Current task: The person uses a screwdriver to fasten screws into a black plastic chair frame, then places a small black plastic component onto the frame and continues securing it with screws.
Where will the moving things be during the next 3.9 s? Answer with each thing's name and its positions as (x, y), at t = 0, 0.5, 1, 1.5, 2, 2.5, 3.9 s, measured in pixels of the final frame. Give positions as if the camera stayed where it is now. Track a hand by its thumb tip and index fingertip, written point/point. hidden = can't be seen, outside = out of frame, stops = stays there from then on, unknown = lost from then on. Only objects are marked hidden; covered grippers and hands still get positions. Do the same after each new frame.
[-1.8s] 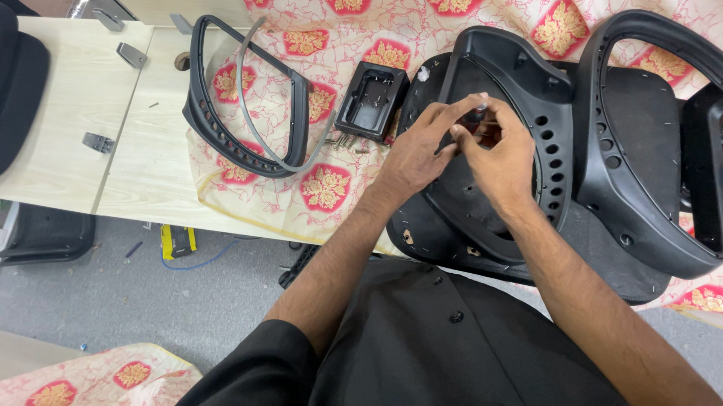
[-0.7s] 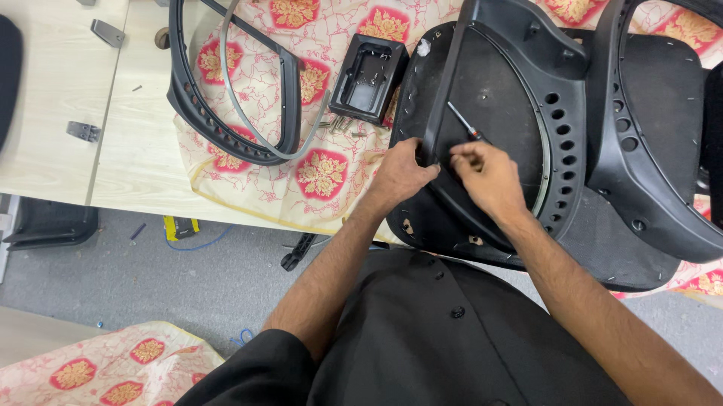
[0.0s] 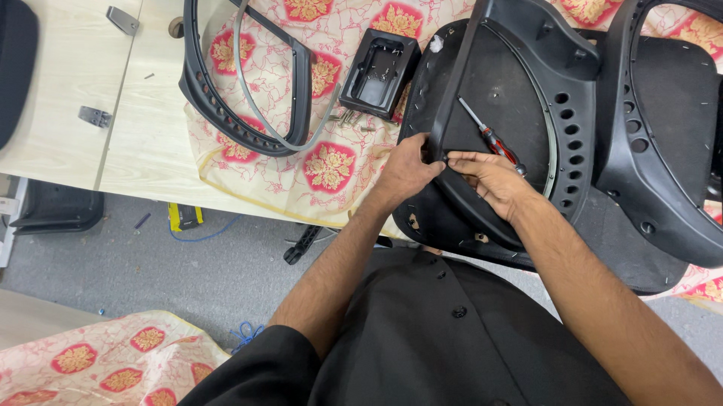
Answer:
left hand: (442, 164)/(436, 141) (447, 164)/(439, 135) (441, 155)/(427, 141) (444, 158)/(437, 167) stops
right hand: (455, 163)/(447, 158) (456, 157)/(454, 158) (451, 158)/(452, 158) (455, 160)/(447, 156) (451, 156)/(446, 147) (446, 154)/(445, 149) (448, 146)/(441, 149)

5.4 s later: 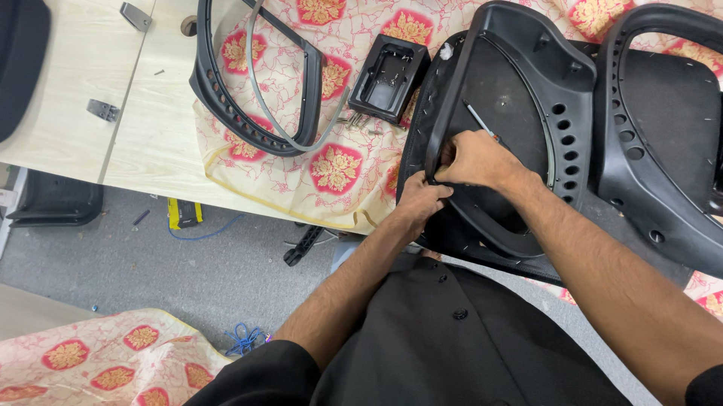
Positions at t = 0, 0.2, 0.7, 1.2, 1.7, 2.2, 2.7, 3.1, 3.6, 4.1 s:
right hand: (443, 176)/(453, 167) (442, 176)/(451, 167) (447, 177)/(452, 168) (448, 176)/(451, 167) (448, 179)/(449, 168) (450, 166)/(450, 164) (458, 159)/(459, 158) (453, 171)/(453, 164) (451, 177)/(452, 172) (449, 180)/(452, 174)

